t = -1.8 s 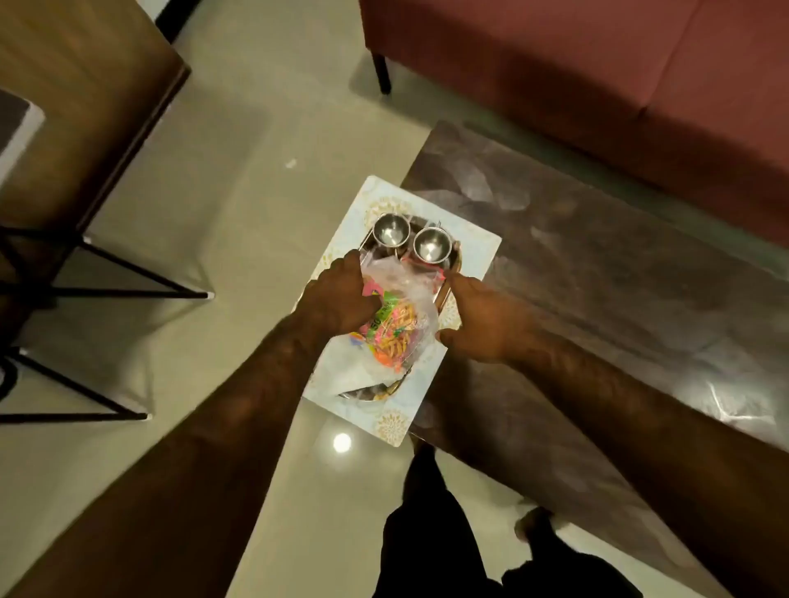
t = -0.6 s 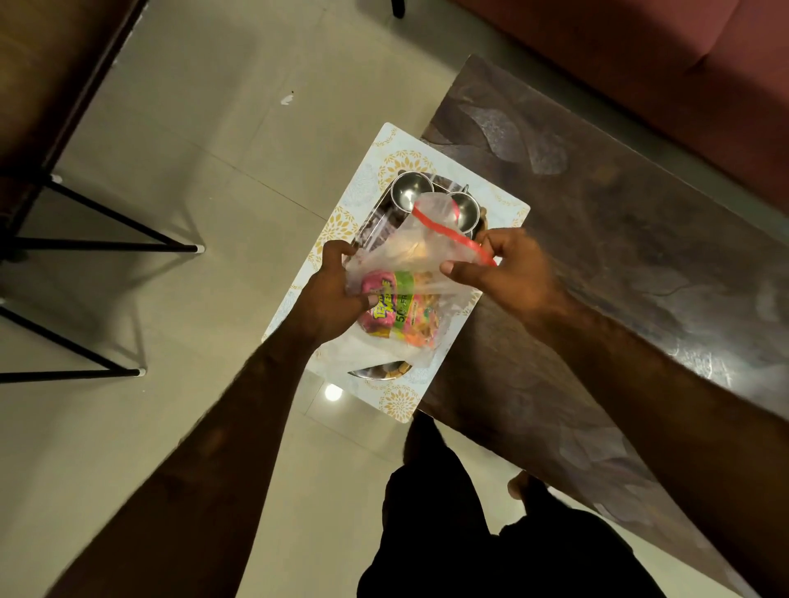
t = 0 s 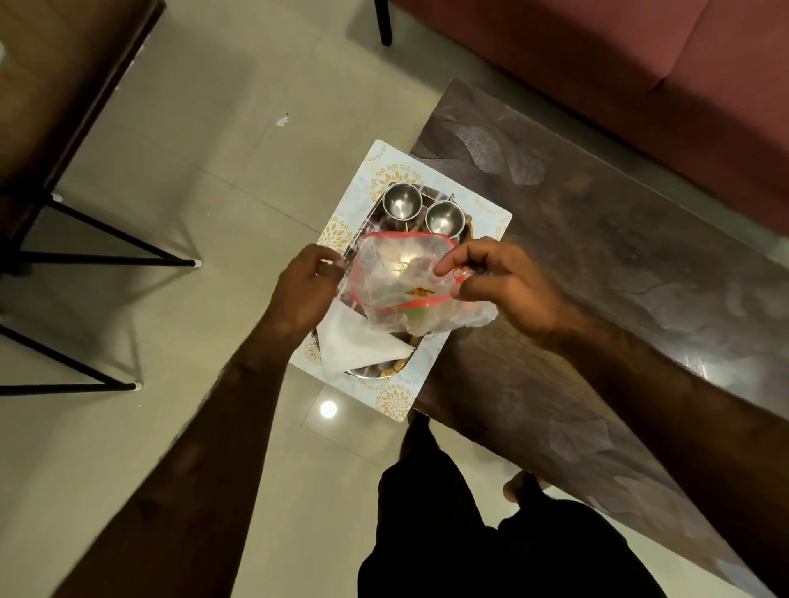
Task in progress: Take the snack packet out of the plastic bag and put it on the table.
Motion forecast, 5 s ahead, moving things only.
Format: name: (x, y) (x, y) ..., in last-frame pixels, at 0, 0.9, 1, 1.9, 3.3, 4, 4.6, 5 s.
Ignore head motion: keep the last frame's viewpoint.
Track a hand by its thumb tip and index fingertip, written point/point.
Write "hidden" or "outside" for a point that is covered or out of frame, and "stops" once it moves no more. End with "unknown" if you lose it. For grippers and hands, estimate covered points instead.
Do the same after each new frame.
clear plastic zip bag with red seal: (413, 281) (421, 288) (430, 296) (419, 261) (403, 303) (419, 293) (417, 295) (427, 287)
pink Tedhe Medhe snack packet: (417, 306) (395, 298) (403, 305) (387, 287) (422, 308) (551, 287) (505, 275) (521, 270)
orange Kurkure snack packet: hidden hidden hidden hidden (382, 287) (417, 290) stops
left hand: (342, 267)/(340, 263) (370, 263)/(351, 271) (385, 263)/(365, 274) (354, 251)/(350, 266) (341, 261)/(335, 279) (344, 259)/(336, 279) (346, 265)/(339, 281) (359, 260)/(350, 278)
right hand: (450, 291)/(438, 274) (519, 250)/(485, 234) (510, 258)/(474, 245) (416, 318)/(404, 291) (446, 340)/(435, 283) (543, 292)/(532, 282) (495, 284)/(496, 285) (534, 253)/(527, 237)

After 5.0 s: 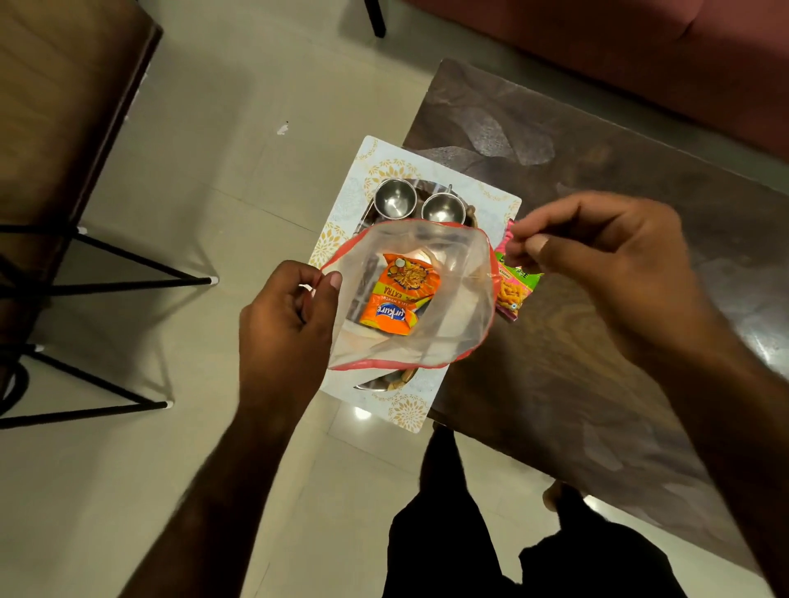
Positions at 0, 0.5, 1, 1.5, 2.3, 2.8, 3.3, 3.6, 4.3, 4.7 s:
clear plastic zip bag with red seal: (412, 293) (411, 304) (408, 314) (407, 343) (440, 394) (408, 379) (418, 326) (421, 324) (423, 314) (417, 294)
orange Kurkure snack packet: (399, 293) (374, 322) (390, 335) (409, 307) (450, 320) (463, 315) (664, 261) (538, 325) (494, 329) (466, 341)
left hand: (331, 271)/(325, 292) (332, 289)/(322, 312) (337, 288)/(328, 312) (324, 313)/(358, 306) (398, 298)/(399, 305) (399, 311)/(390, 296) (341, 301)/(344, 290) (341, 299)/(345, 288) (348, 286)/(343, 270) (422, 293)/(395, 233)
right hand: (529, 244)/(516, 227) (368, 305)/(366, 291) (374, 310)/(365, 283) (426, 309)/(411, 286) (465, 302)/(449, 294) (495, 348)/(487, 309) (661, 288)/(662, 280) (526, 355)/(530, 338) (508, 343)/(526, 312) (410, 331)/(429, 265)

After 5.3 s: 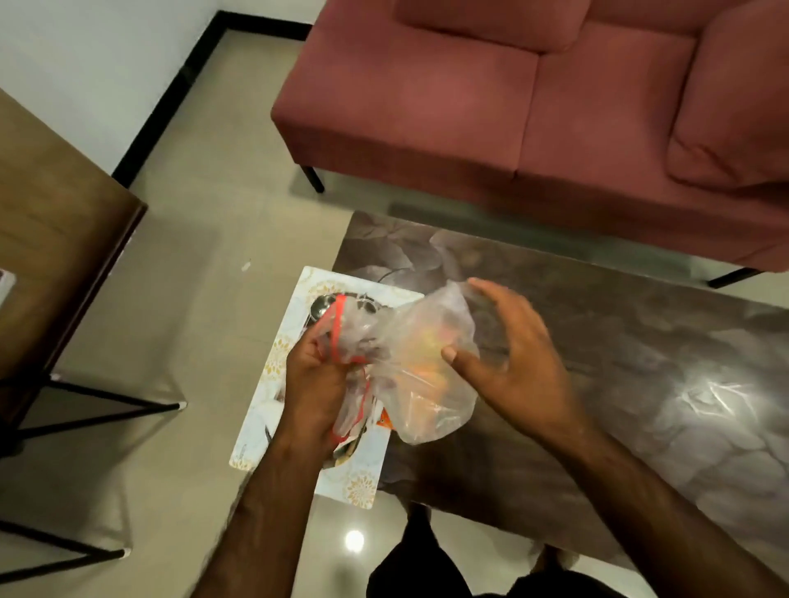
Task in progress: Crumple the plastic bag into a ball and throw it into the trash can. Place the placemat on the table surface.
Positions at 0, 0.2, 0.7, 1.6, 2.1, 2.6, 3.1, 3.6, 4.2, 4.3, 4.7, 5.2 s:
clear plastic zip bag with red seal: (407, 364) (469, 341) outside outside outside outside outside outside outside outside outside hidden
left hand: (365, 327)/(371, 312) (440, 327)/(434, 310) outside outside outside outside outside outside outside outside outside outside
right hand: (452, 349)/(479, 280) (545, 352)/(580, 259) outside unknown

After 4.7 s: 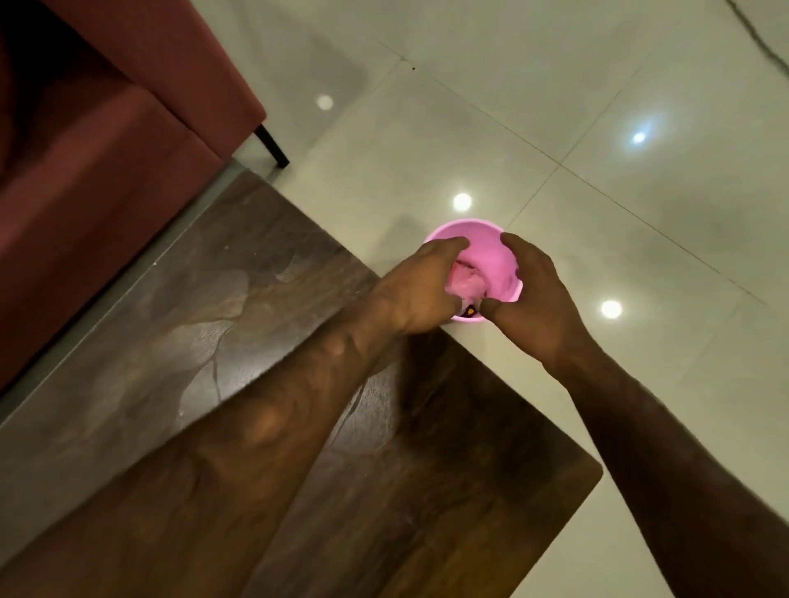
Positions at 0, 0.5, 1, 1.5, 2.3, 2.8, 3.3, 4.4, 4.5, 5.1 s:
left hand: (456, 301)/(461, 239) (157, 505)/(147, 410) outside outside outside outside outside outside outside outside
right hand: (480, 301)/(502, 239) (213, 491)/(212, 374) outside outside outside outside outside outside outside outside

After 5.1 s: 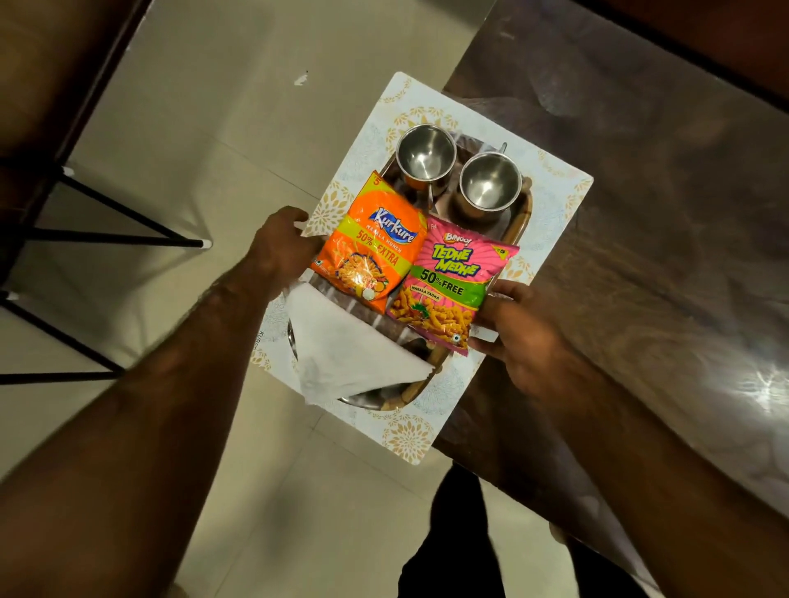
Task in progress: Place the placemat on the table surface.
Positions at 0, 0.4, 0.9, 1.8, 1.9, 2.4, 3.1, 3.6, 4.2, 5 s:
white placemat with gold floral pattern: (413, 269) (411, 266) (342, 223) (228, 57) (225, 30) (610, 175) outside outside outside outside
steel serving tray: (413, 274) (419, 278) (452, 297) stops
left hand: (328, 238)/(312, 224) (319, 235)/(314, 219) (257, 182)/(252, 158) unknown
right hand: (473, 301)/(478, 285) (483, 305)/(475, 290) (506, 321)/(498, 310) outside outside unknown

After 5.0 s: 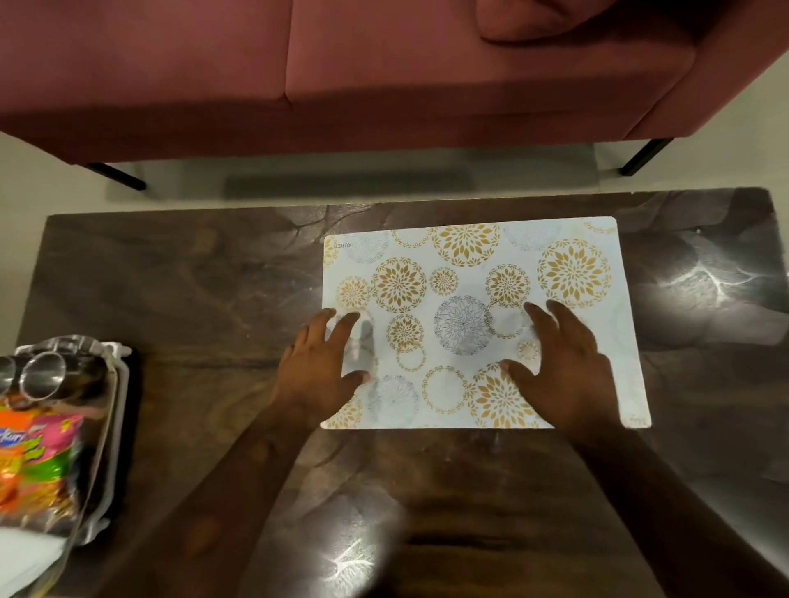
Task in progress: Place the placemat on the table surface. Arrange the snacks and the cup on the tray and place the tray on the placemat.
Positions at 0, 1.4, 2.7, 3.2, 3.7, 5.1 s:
pink Tedhe Medhe snack packet: (49, 464) (49, 464) (49, 464) (49, 464) (158, 475) (33, 447)
orange Kurkure snack packet: (10, 456) (10, 456) (10, 456) (10, 456) (138, 465) outside
steel serving tray: (49, 469) (60, 463) (197, 469) (187, 463) stops
left hand: (369, 373)/(351, 311) outside/(2, 455) outside (37, 457)/(41, 445) (116, 466)/(105, 454) (38, 461)/(31, 423)
right hand: (497, 363)/(526, 306) (106, 463)/(92, 464) (246, 478)/(208, 473) (227, 466)/(221, 461) (187, 451)/(191, 460) (175, 444)/(167, 427)

